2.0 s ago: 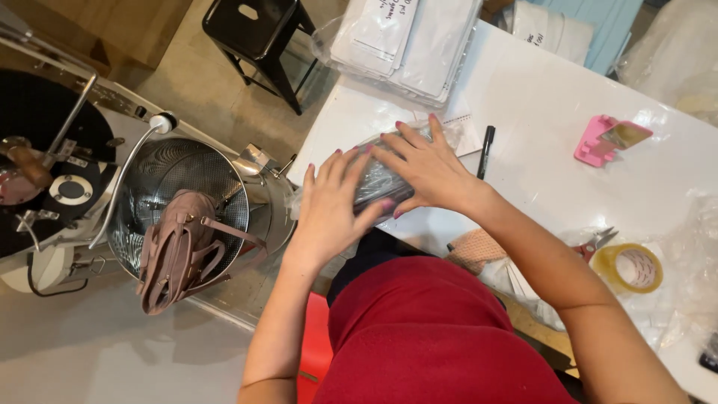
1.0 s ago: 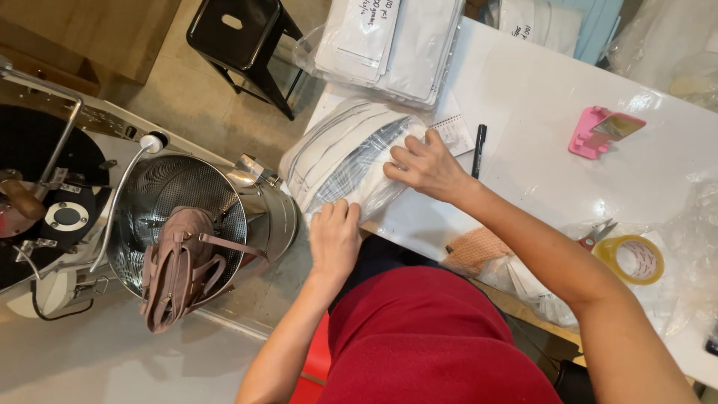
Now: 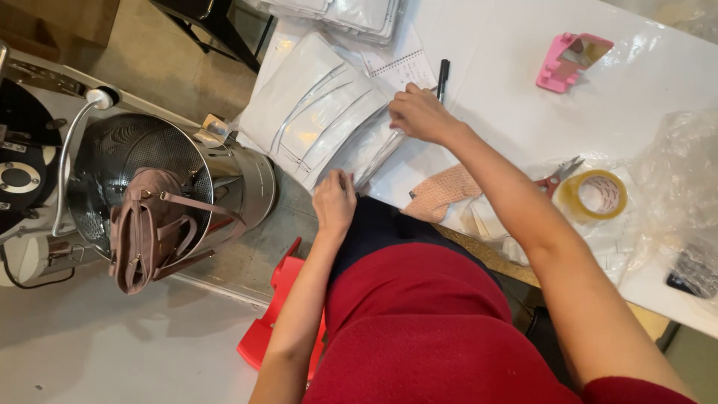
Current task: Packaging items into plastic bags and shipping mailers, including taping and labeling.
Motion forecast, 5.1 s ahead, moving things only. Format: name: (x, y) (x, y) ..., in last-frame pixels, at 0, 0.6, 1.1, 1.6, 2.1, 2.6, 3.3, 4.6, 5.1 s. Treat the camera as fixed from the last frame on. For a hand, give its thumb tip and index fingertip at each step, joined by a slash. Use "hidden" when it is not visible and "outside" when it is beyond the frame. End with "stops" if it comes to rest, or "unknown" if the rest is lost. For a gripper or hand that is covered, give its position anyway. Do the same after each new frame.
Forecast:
roll of clear packing tape: (593, 196) (593, 196) (620, 185) (532, 176) (468, 202) (447, 211) (464, 222) (433, 203) (432, 197)
red-handled scissors: (554, 180) (555, 182) (565, 185) (565, 185) (565, 185) (565, 185) (565, 185) (544, 184) (578, 186)
orange cloth with dark trim: (441, 192) (441, 192) (472, 176) (476, 181) (482, 188) (491, 199) stops
left hand: (349, 177)/(344, 178) (404, 178)/(405, 165) (468, 193)/(467, 193) (524, 213)/(501, 147) (453, 212)/(459, 164) (425, 207)/(437, 197) (474, 241)/(450, 175) (437, 201)/(439, 163) (433, 192)/(434, 154)
right hand: (393, 125)/(399, 119) (535, 181)/(537, 177) (590, 197)/(605, 198) (535, 201)/(523, 199) (525, 195)/(531, 148) (493, 194)/(494, 195) (490, 195)/(496, 197) (515, 198)/(542, 192) (581, 189)/(575, 191)

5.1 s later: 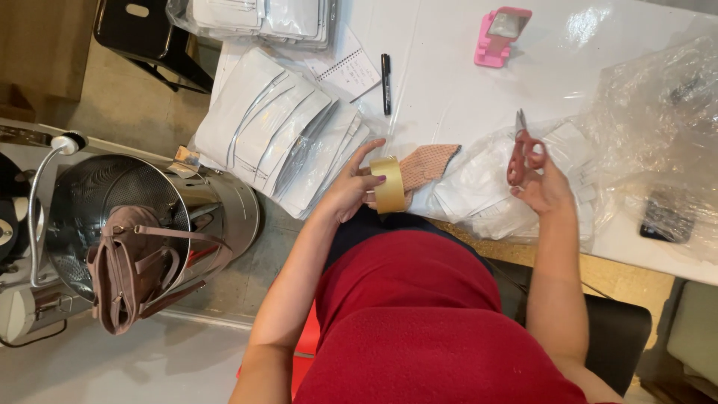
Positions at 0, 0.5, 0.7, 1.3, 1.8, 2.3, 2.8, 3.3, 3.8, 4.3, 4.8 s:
roll of clear packing tape: (387, 185) (384, 178) (384, 180) (382, 185) (426, 129) (445, 129) stops
red-handled scissors: (523, 151) (534, 173) (476, 177) (440, 175) (508, 142) (505, 150) stops
left hand: (383, 178)/(379, 142) (380, 172)/(387, 131) (375, 172)/(385, 136) (380, 174)/(400, 143) (432, 131)/(457, 78) (460, 148)/(488, 113) (383, 183)/(379, 137) (337, 197)/(340, 189) (332, 193)/(333, 185) (343, 199)/(335, 185) (332, 200)/(331, 198)
right hand: (527, 154)/(524, 158) (526, 188)/(554, 170) (476, 215)/(484, 184) (451, 211)/(464, 198) (509, 164)/(532, 156) (492, 136)/(515, 107) (432, 151)/(431, 148) (364, 153)/(353, 141) (349, 152)/(328, 141) (356, 155)/(338, 157) (355, 190)/(339, 178)

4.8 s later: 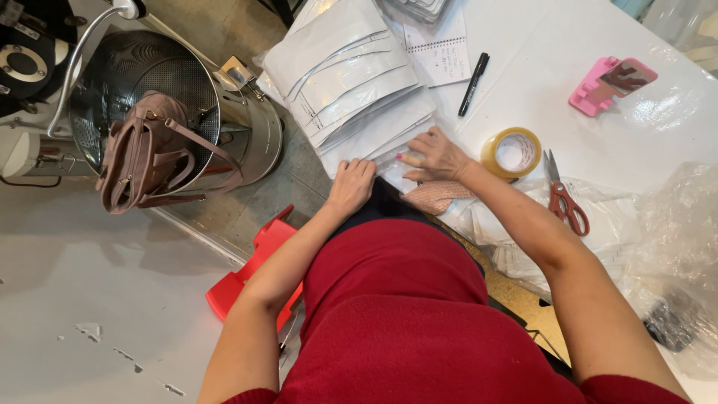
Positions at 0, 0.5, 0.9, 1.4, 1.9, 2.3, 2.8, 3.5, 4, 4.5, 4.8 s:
clear plastic bag of white pouches: (350, 88) (345, 85) (343, 84) (345, 82) (342, 82) (344, 81) (341, 83) (342, 90) (340, 89) (317, 55) (331, 34)
left hand: (373, 173)/(373, 171) (357, 156)/(349, 162) (355, 148)/(345, 155) (354, 147)/(346, 153) (354, 151)/(346, 151) (353, 151)/(345, 148) (353, 153)/(345, 153) (288, 113)/(274, 121) (310, 81)/(291, 90) (285, 95)/(256, 61) (236, 95)/(204, 9)
right hand: (402, 174)/(394, 156) (394, 144)/(385, 132) (389, 126)/(384, 106) (372, 151)/(378, 153) (364, 146)/(387, 144) (380, 131)/(414, 127) (365, 140)/(381, 102) (404, 65)/(417, 57) (361, 77)/(399, 63) (360, 84)/(383, 38) (368, 116)/(375, 81)

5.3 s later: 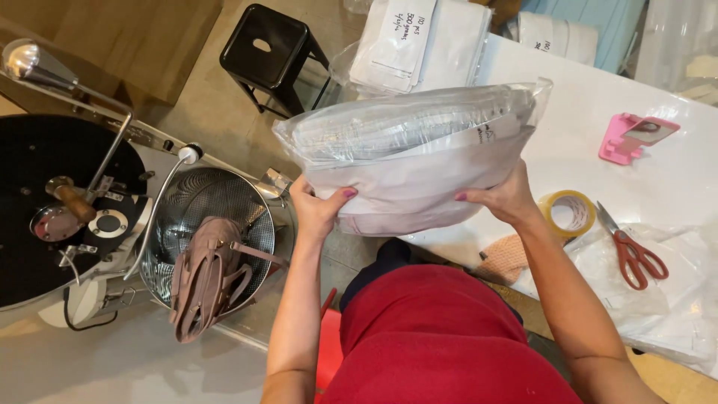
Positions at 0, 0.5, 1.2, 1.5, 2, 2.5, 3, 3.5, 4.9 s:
clear plastic bag of white pouches: (409, 159) (409, 165) (400, 162) (393, 166) (395, 175) (404, 177) stops
orange cloth with dark trim: (504, 257) (504, 257) (504, 257) (504, 257) (504, 257) (504, 257) (504, 257) (524, 240) (511, 255)
left hand: (360, 194)/(337, 173) (377, 188)/(346, 160) (377, 171)/(346, 144) (356, 163)/(332, 172) (371, 179)/(342, 182) (392, 207)/(349, 209) (547, 277)/(553, 240) (524, 255)/(539, 225) (515, 225)/(508, 231)
right hand: (453, 203)/(469, 153) (449, 191)/(468, 165) (427, 148)/(444, 130) (409, 125)/(424, 110) (452, 199)/(469, 203) (488, 206)/(490, 195) (495, 233)/(491, 209) (530, 236)/(534, 235) (532, 255)/(543, 225)

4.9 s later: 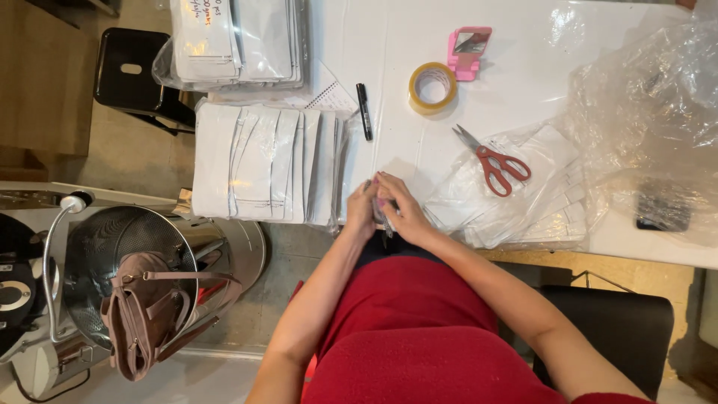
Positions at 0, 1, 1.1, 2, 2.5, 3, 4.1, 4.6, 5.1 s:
clear plastic bag of white pouches: (269, 164) (267, 159) (266, 157) (275, 161) (267, 162) (272, 157) (263, 158) (248, 162) (278, 174)
orange cloth with dark trim: (381, 204) (403, 158) stops
small spiral notebook: (328, 93) (325, 90) (323, 88) (377, 66) stops
black marker pen: (365, 111) (368, 125) (368, 127) (408, 110) stops
left hand: (376, 175)/(377, 182) (333, 195)/(336, 187) (316, 196)/(318, 187) (213, 152)/(171, 148) (209, 152)/(187, 149) (210, 153)/(188, 148) (208, 164)/(196, 158) (125, 182)/(162, 144) (195, 188)/(184, 182)
right hand: (381, 199)/(382, 168) (342, 102)/(336, 89) (335, 95)/(328, 85) (303, 155)/(304, 133) (258, 179)/(252, 147) (263, 174)/(261, 147) (292, 183)/(309, 156) (304, 169)/(293, 168) (354, 195)/(359, 195)

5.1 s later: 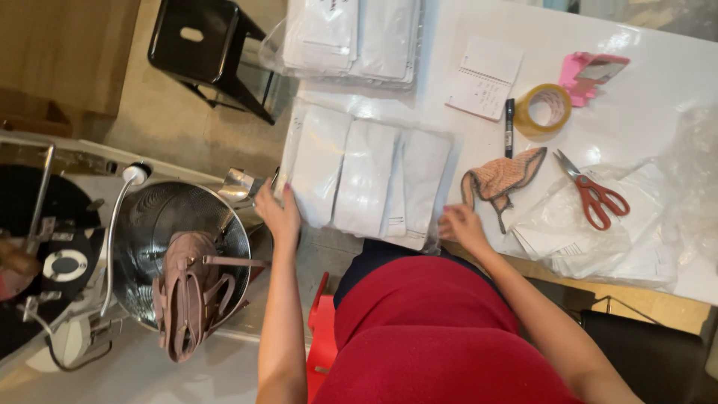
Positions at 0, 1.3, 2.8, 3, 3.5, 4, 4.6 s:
left hand: (292, 183)/(277, 175) (385, 154)/(388, 158) (475, 203)/(477, 201) (481, 220)/(481, 207) (490, 230)/(502, 223) (491, 222)/(504, 222) (487, 231)/(486, 229)
right hand: (441, 207)/(442, 206) (454, 203)/(455, 194) (473, 218)/(475, 205) (477, 221)/(475, 208) (491, 233)/(491, 224) (503, 232)/(496, 215) (523, 211)/(514, 200)

